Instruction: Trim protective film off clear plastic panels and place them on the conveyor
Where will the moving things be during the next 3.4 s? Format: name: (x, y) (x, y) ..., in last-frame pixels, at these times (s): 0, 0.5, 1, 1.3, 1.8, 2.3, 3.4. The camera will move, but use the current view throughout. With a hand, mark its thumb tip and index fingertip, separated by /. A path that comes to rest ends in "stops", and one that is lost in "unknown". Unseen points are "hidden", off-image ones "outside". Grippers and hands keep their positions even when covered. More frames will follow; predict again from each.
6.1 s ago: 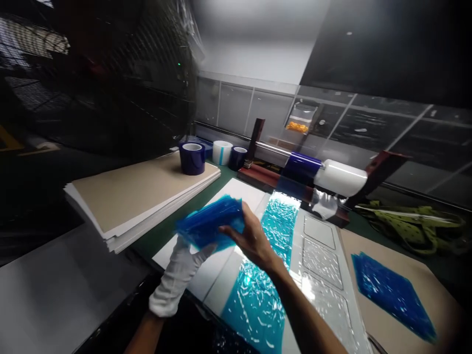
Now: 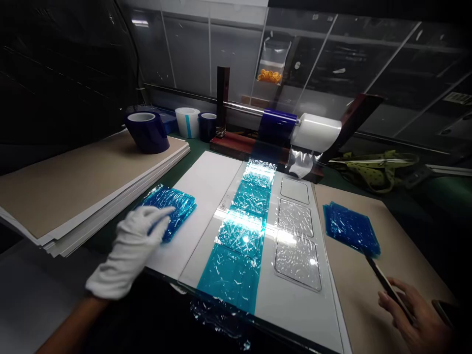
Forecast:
metal utility knife: hidden (236, 249) (268, 262) (309, 280) (309, 271) (309, 262) (308, 237)
cut blue film sheet: hidden hidden (232, 277) (231, 281) (163, 213) (163, 208) hidden

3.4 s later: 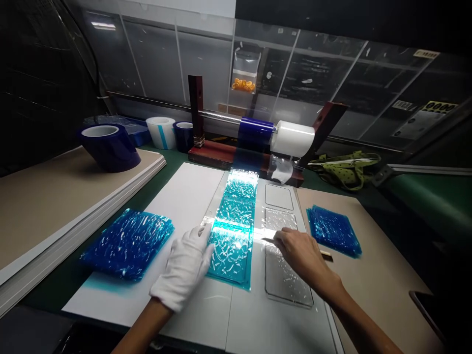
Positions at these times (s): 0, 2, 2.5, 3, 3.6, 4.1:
metal utility knife: (295, 249) (276, 239) (294, 240) (296, 272) (234, 262) (296, 287)
blue film strip from roll: (239, 202) (239, 202) (240, 204) (234, 212) (228, 222) (228, 222)
left hand: (214, 242)/(215, 225) (230, 238)/(225, 203) (221, 222)/(238, 221) unknown
right hand: (279, 239)/(279, 248) (272, 236)/(268, 240) (283, 234)/(282, 239) (281, 263)/(277, 264) (216, 255)/(215, 264) (275, 277)/(271, 286)

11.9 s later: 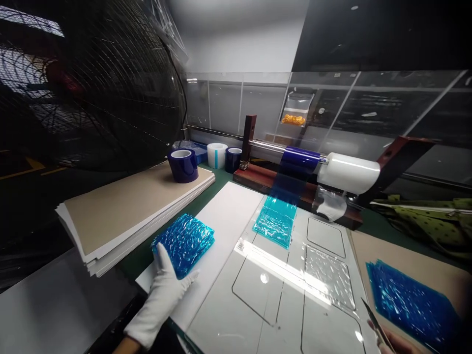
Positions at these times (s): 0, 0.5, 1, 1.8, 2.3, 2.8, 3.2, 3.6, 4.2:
stack of blue film sheets: (184, 243) (206, 226) (228, 209) (228, 209) (228, 209) (228, 209) (228, 209) (228, 209) hidden

